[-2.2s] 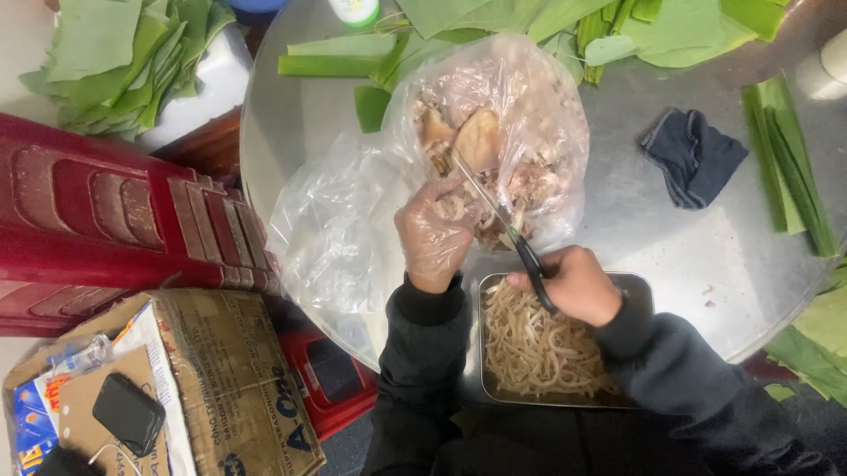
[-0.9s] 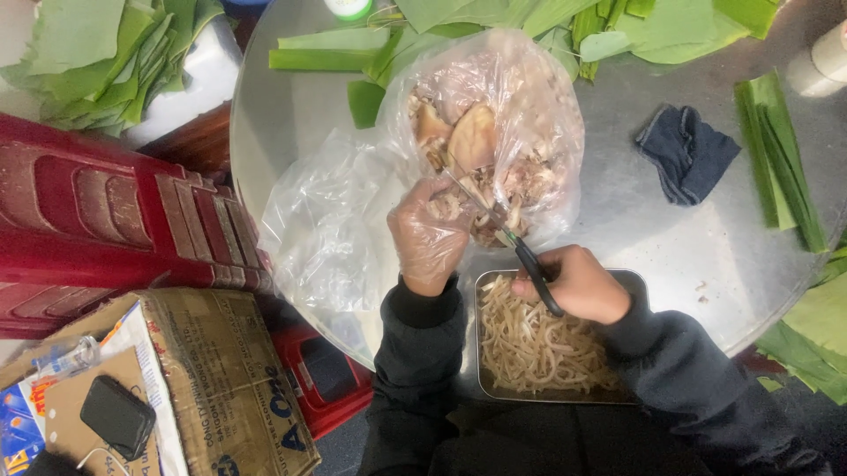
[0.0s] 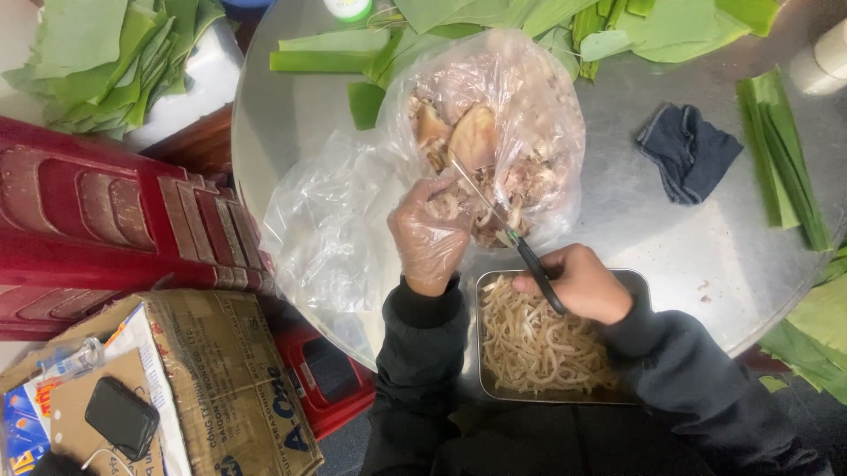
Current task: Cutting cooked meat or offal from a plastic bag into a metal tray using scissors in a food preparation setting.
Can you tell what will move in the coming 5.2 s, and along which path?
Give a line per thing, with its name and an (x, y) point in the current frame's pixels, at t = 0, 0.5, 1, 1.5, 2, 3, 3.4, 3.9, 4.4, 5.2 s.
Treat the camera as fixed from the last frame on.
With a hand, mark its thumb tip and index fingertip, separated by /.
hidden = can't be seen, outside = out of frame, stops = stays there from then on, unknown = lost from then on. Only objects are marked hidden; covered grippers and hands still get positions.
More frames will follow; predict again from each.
right hand: (507, 284)/(532, 296) (510, 285)/(526, 292) (512, 285)/(525, 288) (510, 287)/(525, 290) (517, 285)/(529, 288) (513, 289)/(523, 291) (514, 287)/(524, 288) (514, 289)/(524, 288) (514, 290)/(537, 302) (516, 285)/(548, 304)

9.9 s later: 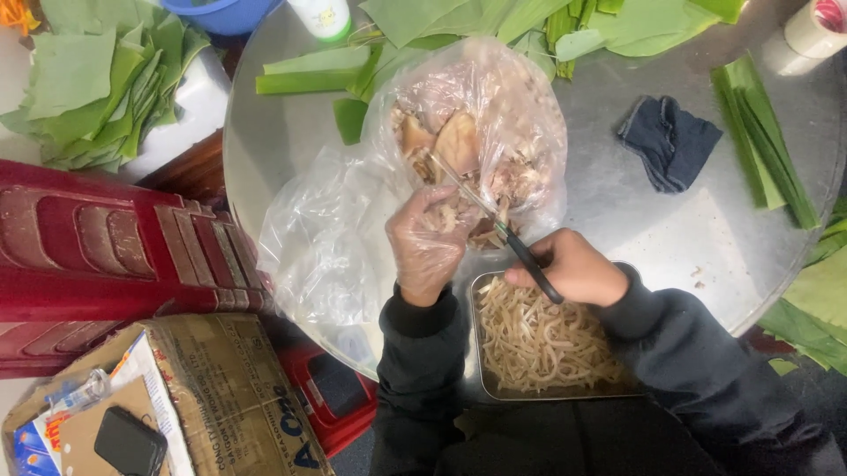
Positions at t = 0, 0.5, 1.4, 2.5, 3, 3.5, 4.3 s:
black-handled scissors: (502, 229) (506, 237) (508, 238) (510, 244) (504, 240) stops
small piece of cooked meat: (445, 216) (434, 215) (442, 212) (433, 214) stops
left hand: (477, 204)/(454, 179) (464, 205)/(444, 183) (467, 203)/(450, 181) (467, 199)/(444, 180) (462, 199)/(445, 180) (458, 198)/(437, 190) (451, 198)/(430, 199)
right hand: (504, 282)/(526, 288) (507, 291)/(526, 299) (508, 298)/(534, 305) (511, 298)/(536, 300) (507, 299)/(531, 305) (510, 301)/(537, 312) (497, 288)/(515, 301)

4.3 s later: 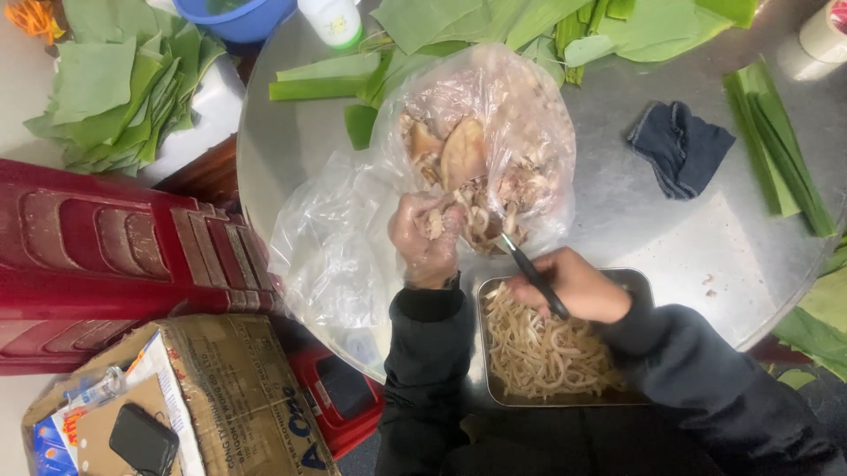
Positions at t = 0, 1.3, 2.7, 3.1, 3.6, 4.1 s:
small piece of cooked meat: (434, 221) (425, 216) (445, 214) (453, 216) (433, 209) (436, 203)
left hand: (457, 202)/(437, 203) (432, 197)/(423, 197) (462, 194)/(443, 194) (470, 207)/(444, 199) (447, 188)/(444, 190) (455, 182)/(446, 191)
right hand: (503, 293)/(522, 306) (506, 298)/(546, 310) (503, 298)/(536, 307) (496, 300)/(518, 310) (502, 287)/(537, 305) (500, 286)/(541, 305)

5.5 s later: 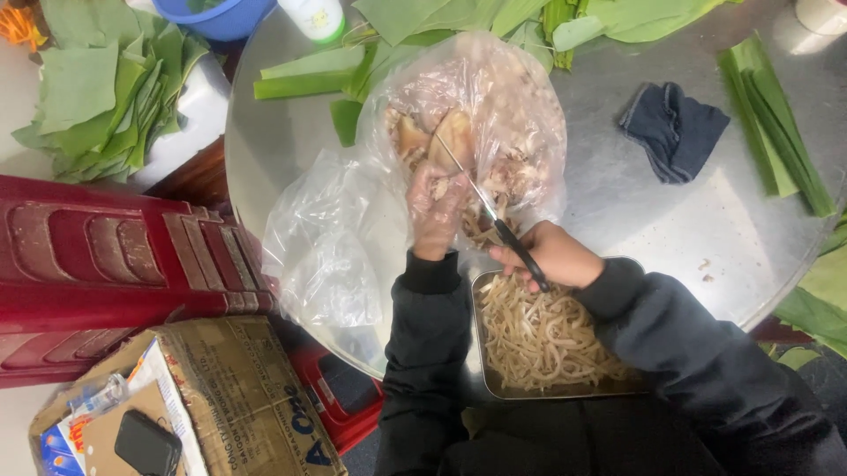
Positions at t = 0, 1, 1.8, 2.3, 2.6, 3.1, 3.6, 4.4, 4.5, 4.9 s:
black-handled scissors: (495, 219) (509, 225) (535, 245) (515, 253) (501, 248) (513, 257) (495, 272) (507, 277) (508, 277) (500, 264)
small piece of cooked meat: (441, 188) (456, 212) (496, 239) (464, 249) (456, 244) (425, 247) (422, 257) (433, 245) (433, 243) (444, 241)
left hand: (462, 172)/(449, 177) (475, 203)/(468, 179) (500, 238)/(490, 217) (487, 258)/(458, 227) (477, 257)/(441, 213) (451, 258)/(403, 225) (454, 260)/(407, 225) (455, 250)/(418, 218) (456, 251)/(419, 217) (461, 245)/(413, 206)
right hand: (483, 252)/(507, 277) (500, 286)/(522, 280) (524, 305)/(568, 305) (521, 310)/(557, 310) (514, 312)/(541, 308) (515, 317)/(529, 302) (507, 340)/(522, 316) (512, 324)/(550, 332) (511, 327)/(551, 334) (504, 318)/(541, 322)

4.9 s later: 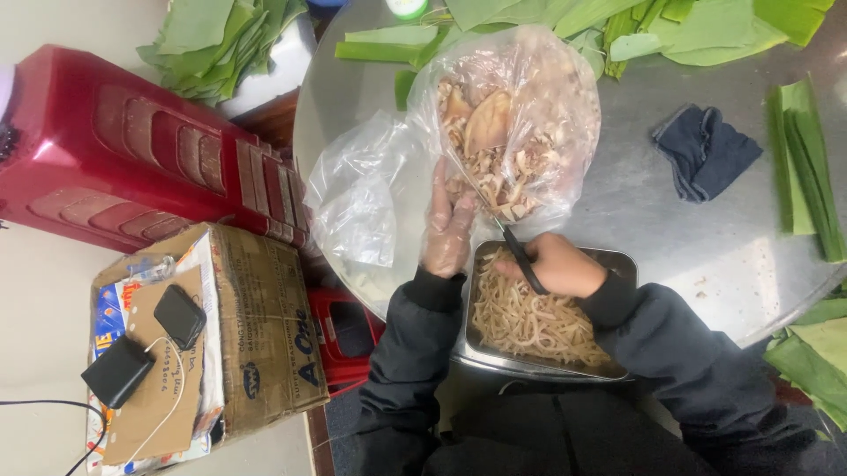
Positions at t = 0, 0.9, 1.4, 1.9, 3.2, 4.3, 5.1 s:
left hand: (470, 196)/(438, 155) (471, 188)/(461, 155) (473, 188)/(448, 144) (482, 194)/(458, 149) (478, 186)/(446, 136) (482, 193)/(451, 148) (484, 183)/(460, 143)
right hand: (493, 271)/(526, 286) (493, 250)/(518, 269) (499, 268)/(521, 277) (493, 279)/(513, 278) (498, 269)/(517, 280) (496, 272)/(514, 267) (498, 269)/(532, 289)

